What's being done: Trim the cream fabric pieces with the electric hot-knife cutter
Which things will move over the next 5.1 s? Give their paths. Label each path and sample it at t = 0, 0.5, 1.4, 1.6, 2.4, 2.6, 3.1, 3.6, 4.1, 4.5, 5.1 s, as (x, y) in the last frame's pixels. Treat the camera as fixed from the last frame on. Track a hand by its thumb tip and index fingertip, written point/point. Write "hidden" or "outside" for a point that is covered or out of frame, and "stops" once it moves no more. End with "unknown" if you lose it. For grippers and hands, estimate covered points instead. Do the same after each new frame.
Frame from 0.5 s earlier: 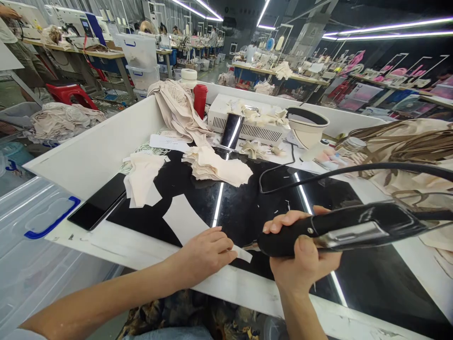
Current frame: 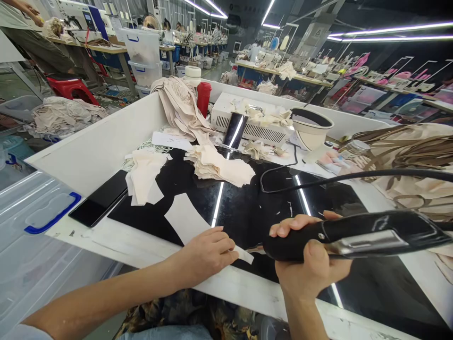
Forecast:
black electric hot-knife cutter: (352, 237) (359, 246) (357, 255) (358, 258) (366, 273) (365, 273) (330, 235) (311, 225) (299, 218) (322, 224) (366, 254)
curved cream fabric piece: (199, 230) (199, 230) (199, 229) (198, 229) (199, 232) (199, 233) (199, 233) (198, 234) (199, 234) (198, 233) (208, 234)
left hand: (229, 253)/(237, 256) (227, 253)/(235, 255) (218, 247)/(231, 243) (216, 248)/(228, 243) (227, 268)/(233, 255) (229, 280)/(235, 256) (228, 281)/(234, 255) (232, 280)/(234, 256) (233, 279)/(235, 256) (231, 278)/(236, 256) (212, 236)/(218, 229)
right hand: (298, 231)/(323, 214) (305, 241)/(327, 221) (302, 249)/(328, 229) (299, 250)/(326, 231) (300, 262)/(328, 240) (300, 262)/(328, 240) (280, 234)/(304, 216) (269, 223)/(291, 207) (262, 220)/(282, 203) (278, 226)/(298, 207) (314, 254)/(330, 226)

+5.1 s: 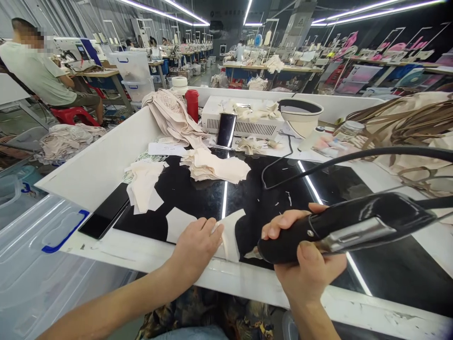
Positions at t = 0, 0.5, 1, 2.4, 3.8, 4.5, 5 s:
black electric hot-knife cutter: (344, 229) (338, 225) (328, 221) (314, 208) (309, 214) (303, 207) (288, 200)
curved cream fabric piece: (211, 234) (215, 235) (209, 234) (206, 234) (217, 251) (218, 251) (221, 249)
left hand: (215, 235)/(220, 228) (215, 232)/(215, 226) (239, 252)/(243, 251) (230, 248)/(238, 246) (224, 249)/(227, 241) (223, 252)/(229, 244) (223, 255)/(230, 244)
right hand: (297, 235)/(313, 208) (294, 231)/(312, 207) (285, 228)/(305, 205) (275, 213)/(294, 194) (271, 221)/(288, 201) (265, 213)/(285, 194) (256, 207)/(274, 189)

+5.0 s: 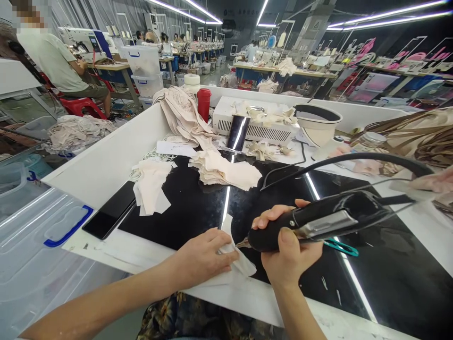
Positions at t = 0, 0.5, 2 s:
black electric hot-knife cutter: (318, 220) (319, 223) (299, 205)
curved cream fabric piece: (228, 259) (219, 264) (216, 268)
left hand: (230, 265)/(238, 255) (228, 250)/(231, 245) (224, 250)/(228, 247)
right hand: (279, 223)/(299, 205) (276, 226)/(299, 207) (262, 207)/(283, 191)

